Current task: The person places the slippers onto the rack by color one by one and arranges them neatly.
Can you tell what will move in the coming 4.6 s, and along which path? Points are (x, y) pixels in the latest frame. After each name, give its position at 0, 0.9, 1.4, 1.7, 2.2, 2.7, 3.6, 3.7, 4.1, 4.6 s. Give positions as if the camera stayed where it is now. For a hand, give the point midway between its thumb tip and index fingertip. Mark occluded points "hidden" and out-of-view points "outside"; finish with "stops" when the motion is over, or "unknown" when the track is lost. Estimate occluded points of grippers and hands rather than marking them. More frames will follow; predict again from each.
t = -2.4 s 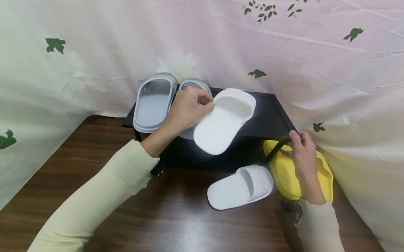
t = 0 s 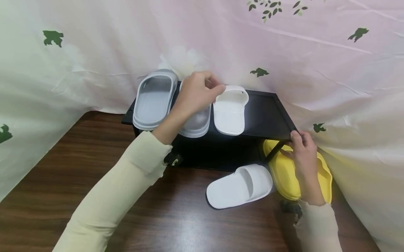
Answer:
white slipper: (240, 187) (240, 187) (240, 187) (240, 187) (240, 187) (241, 186) (241, 185) (243, 183) (248, 180) (252, 175)
left hand: (226, 87) (236, 137) (233, 164) (235, 173) (234, 182) (225, 184) (222, 187) (222, 186) (222, 183) (224, 180)

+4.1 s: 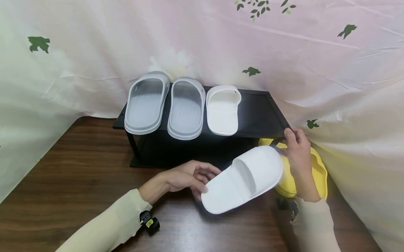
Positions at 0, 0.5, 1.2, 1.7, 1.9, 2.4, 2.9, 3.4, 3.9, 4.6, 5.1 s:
white slipper: (242, 180) (245, 175) (252, 164) (257, 149) (259, 143) (262, 134) (261, 131) (259, 124) (260, 123) (260, 120) (260, 119)
left hand: (218, 184) (219, 181) (225, 174) (233, 164) (237, 158) (248, 147) (252, 143) (253, 139) (253, 142) (251, 143) (213, 153)
right hand: (291, 130) (292, 130) (293, 129) (292, 131) (291, 129) (291, 131) (291, 131) (290, 130) (290, 130) (293, 129) (300, 128)

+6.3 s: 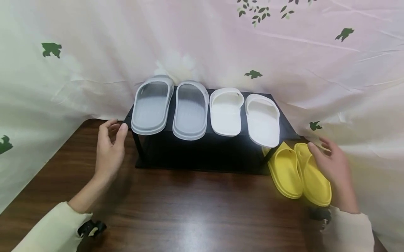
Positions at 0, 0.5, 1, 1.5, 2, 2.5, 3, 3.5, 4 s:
yellow slipper: (313, 174) (313, 174) (313, 174) (313, 173) (314, 172) (315, 166) (316, 156) (315, 147) (314, 138)
left hand: (121, 122) (132, 126) stops
right hand: (322, 140) (334, 158) (333, 176) (332, 189) (331, 191) (335, 186) (334, 177) (334, 169) (334, 160)

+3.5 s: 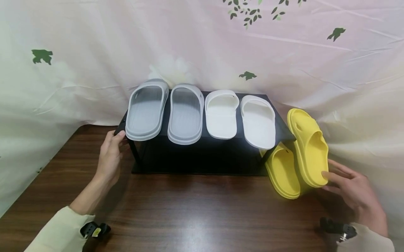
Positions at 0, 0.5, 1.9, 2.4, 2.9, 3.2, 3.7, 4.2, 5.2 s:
yellow slipper: (309, 148) (309, 139) (312, 125) (297, 119) (279, 115) (275, 113) (257, 118) (241, 130) (220, 157)
right hand: (330, 168) (330, 160) (335, 149) (323, 145) (309, 143) (305, 142) (289, 145) (277, 157) (255, 171)

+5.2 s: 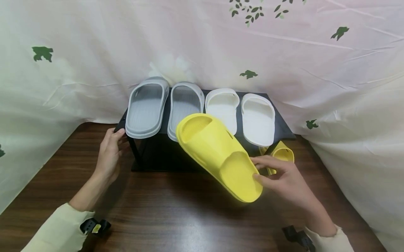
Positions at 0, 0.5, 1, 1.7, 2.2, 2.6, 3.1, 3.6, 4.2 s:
yellow slipper: (220, 157) (220, 167) (225, 173) (232, 169) (239, 164) (243, 158) (242, 156) stops
right hand: (256, 171) (256, 176) (258, 181) (258, 178) (259, 170) (260, 165) (259, 165) (257, 162) (257, 162)

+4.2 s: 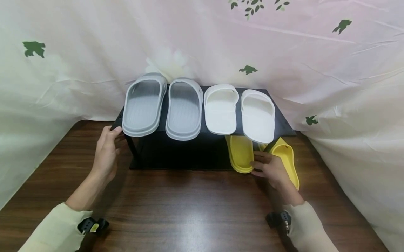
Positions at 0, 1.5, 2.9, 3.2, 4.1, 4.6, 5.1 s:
yellow slipper: (284, 160) (284, 160) (282, 163) (284, 163) (295, 151) (302, 146) (308, 142)
right hand: (257, 159) (286, 165) (298, 173) (300, 171) (309, 164) (319, 161) (325, 159)

